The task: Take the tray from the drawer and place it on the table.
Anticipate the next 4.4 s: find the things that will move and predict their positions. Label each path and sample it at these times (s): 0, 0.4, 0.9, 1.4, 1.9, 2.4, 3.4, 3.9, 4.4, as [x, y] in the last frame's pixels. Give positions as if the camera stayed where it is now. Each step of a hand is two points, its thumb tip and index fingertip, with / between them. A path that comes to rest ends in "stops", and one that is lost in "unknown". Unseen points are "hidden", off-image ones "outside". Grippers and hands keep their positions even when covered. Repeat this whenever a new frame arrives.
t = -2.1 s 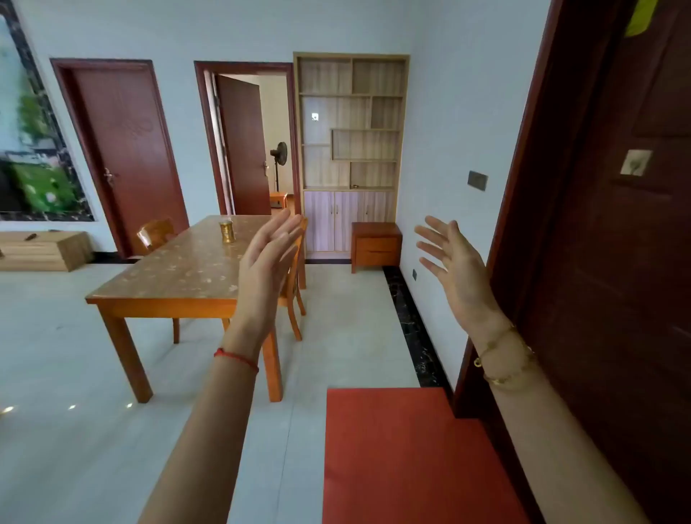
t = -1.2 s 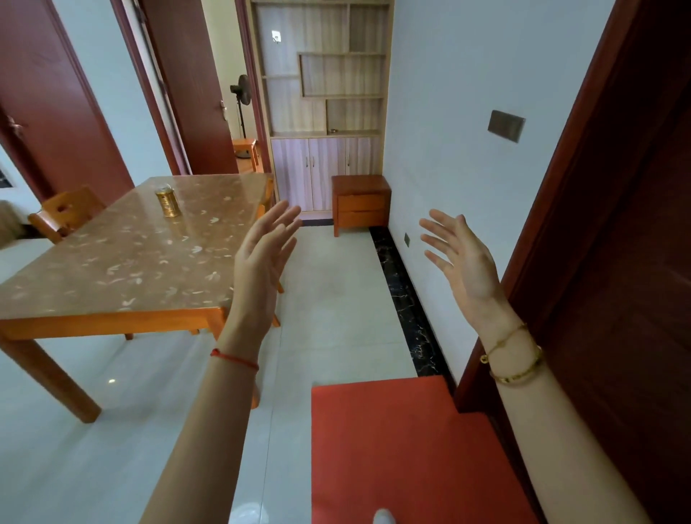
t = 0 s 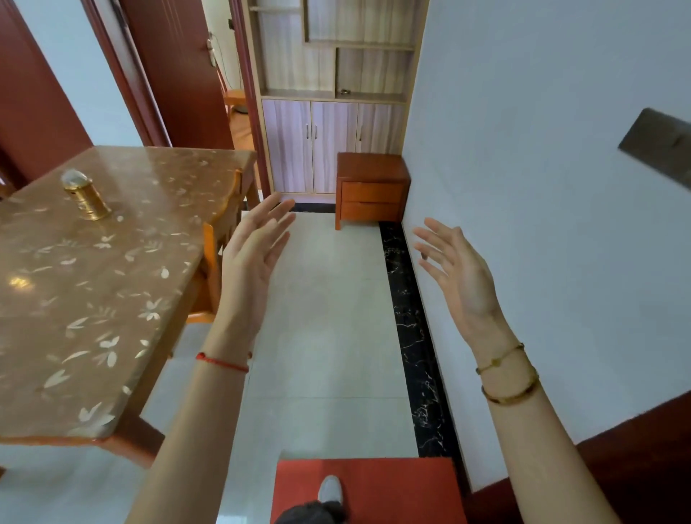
left hand: [277, 221]/[280, 194] [309, 160]/[313, 146] [344, 112]/[346, 104] [359, 92]/[359, 91] [356, 85]/[358, 81] [360, 85]/[361, 84] [359, 168]/[360, 167] [359, 192]/[360, 191] [367, 199]/[366, 202]
right hand: [453, 228]/[426, 220] [426, 170]/[410, 170] [428, 122]/[414, 124] [422, 106]/[411, 109] [408, 91]/[400, 95] [402, 94]/[396, 97] [385, 175]/[380, 177] [381, 195]/[377, 198] [379, 198]/[379, 203]

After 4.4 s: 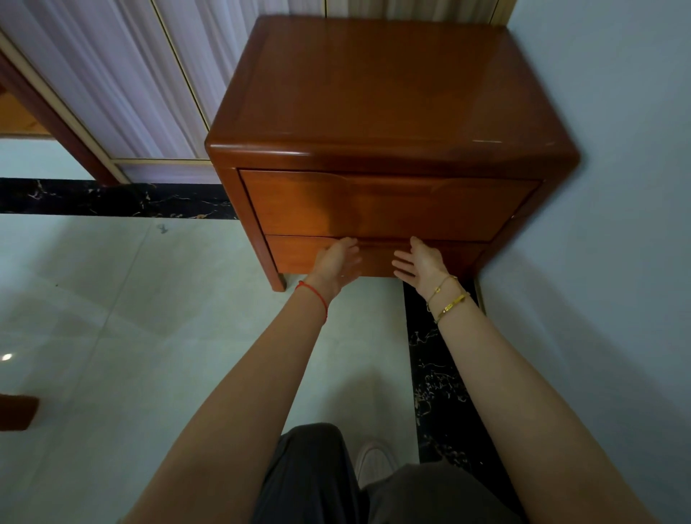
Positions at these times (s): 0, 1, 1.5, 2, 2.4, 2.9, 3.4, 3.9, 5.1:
lower wooden nightstand drawer: [376, 258] [376, 266] [377, 326] [377, 355] [375, 345] stops
left hand: [357, 242]/[356, 244] [354, 262]/[357, 263] [341, 326]/[348, 324] [340, 346]/[350, 344] [333, 318]/[339, 324] [320, 289]/[314, 298] [316, 293]/[303, 295] [311, 287]/[310, 283] unknown
right hand: [411, 238]/[407, 246] [408, 259]/[405, 262] [416, 318]/[410, 324] [418, 339]/[413, 343] [439, 309]/[426, 334] [435, 294]/[442, 312] [437, 306]/[443, 310] [447, 290]/[442, 293] unknown

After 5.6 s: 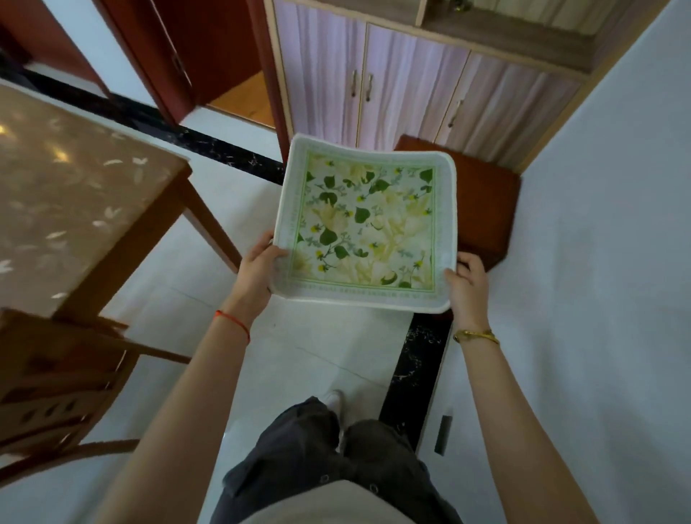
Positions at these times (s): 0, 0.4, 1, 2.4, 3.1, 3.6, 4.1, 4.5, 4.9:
green and yellow leaf-pattern tray: [365, 225] [281, 263] [5, 404] outside outside outside outside outside outside
left hand: [285, 256]/[294, 235] [202, 338]/[201, 312] outside outside outside outside outside outside outside
right hand: [445, 273]/[447, 259] [385, 279]/[382, 263] [153, 341]/[136, 329] outside outside outside outside outside outside

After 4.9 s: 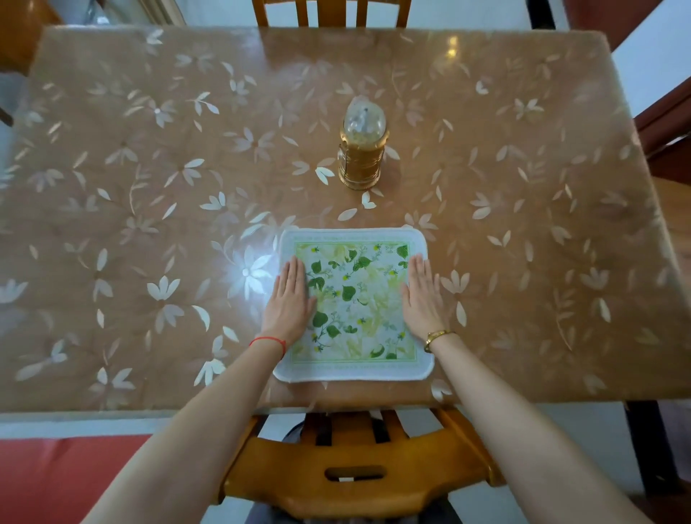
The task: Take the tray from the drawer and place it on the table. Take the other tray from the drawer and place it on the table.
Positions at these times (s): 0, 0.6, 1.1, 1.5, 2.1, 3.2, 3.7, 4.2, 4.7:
green and yellow leaf-pattern tray: [353, 303] [351, 287] [349, 280] [348, 277] [345, 272] [345, 246] [345, 246] [345, 246] hidden
left hand: [313, 292]/[295, 260] [305, 341]/[284, 306] [313, 370]/[285, 334] [276, 390]/[276, 342] [288, 368]/[283, 344] [410, 479]/[428, 463] outside outside outside
right hand: [405, 284]/[415, 257] [407, 329]/[430, 299] [385, 367]/[421, 323] [421, 374]/[433, 329] [435, 345]/[444, 315] outside outside outside outside

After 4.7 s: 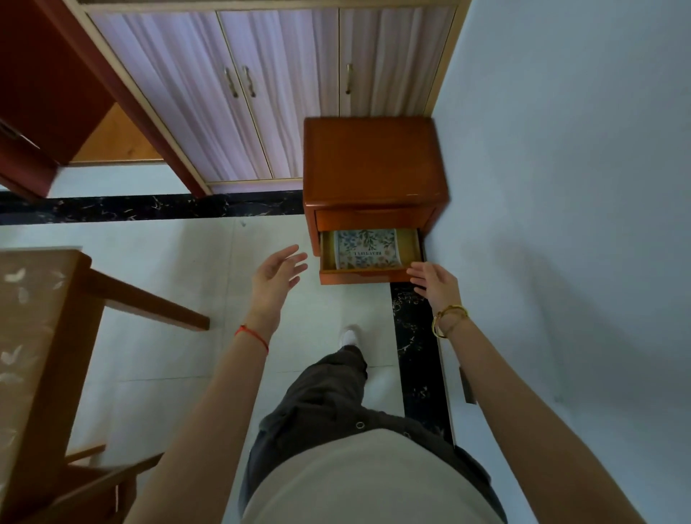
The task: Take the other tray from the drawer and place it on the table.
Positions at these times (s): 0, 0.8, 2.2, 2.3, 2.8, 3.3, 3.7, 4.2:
wildflower tray printed BEAUTIFUL: [367, 248] [367, 248] [369, 250] [369, 249] [372, 252] [372, 238] [360, 208] [289, 184]
left hand: [293, 257]/[300, 249] [340, 220]/[338, 221] [344, 259]/[339, 251] [344, 256]/[342, 252] [341, 254]/[337, 248] [330, 250]/[320, 236] [310, 235]/[290, 214] [239, 235]/[213, 213]
right hand: [425, 265]/[410, 268] [413, 224]/[405, 228] [399, 253]/[403, 254] [398, 251]/[403, 252] [402, 250]/[405, 253] [418, 245]/[419, 245] [422, 210]/[423, 203] [360, 172]/[359, 160]

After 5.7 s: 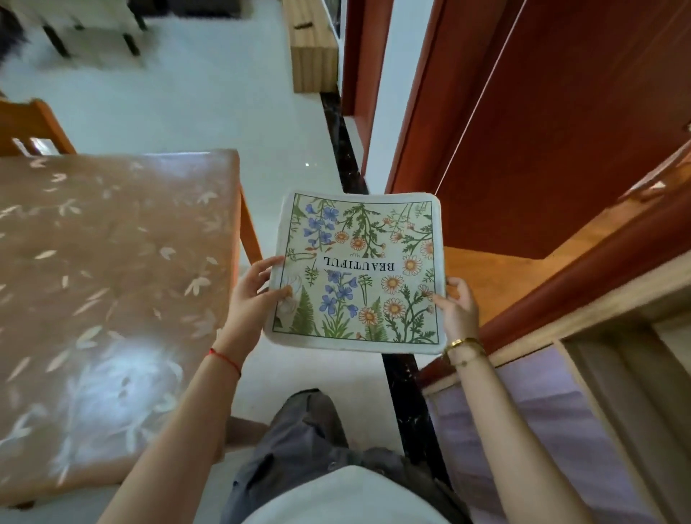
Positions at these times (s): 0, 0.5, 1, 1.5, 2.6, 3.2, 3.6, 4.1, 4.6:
wildflower tray printed BEAUTIFUL: [358, 271] [326, 174] [295, 93] [262, 43] [95, 8] outside outside outside outside
left hand: [289, 292]/[285, 263] [278, 197]/[269, 172] [258, 112]/[247, 92] [238, 64]/[224, 47] [88, 30]/[54, 24] [4, 27]/outside outside outside outside
right hand: [432, 295]/[438, 282] [385, 186]/[386, 177] [344, 103]/[344, 93] [302, 48]/[301, 38] [129, 4]/outside outside outside outside outside

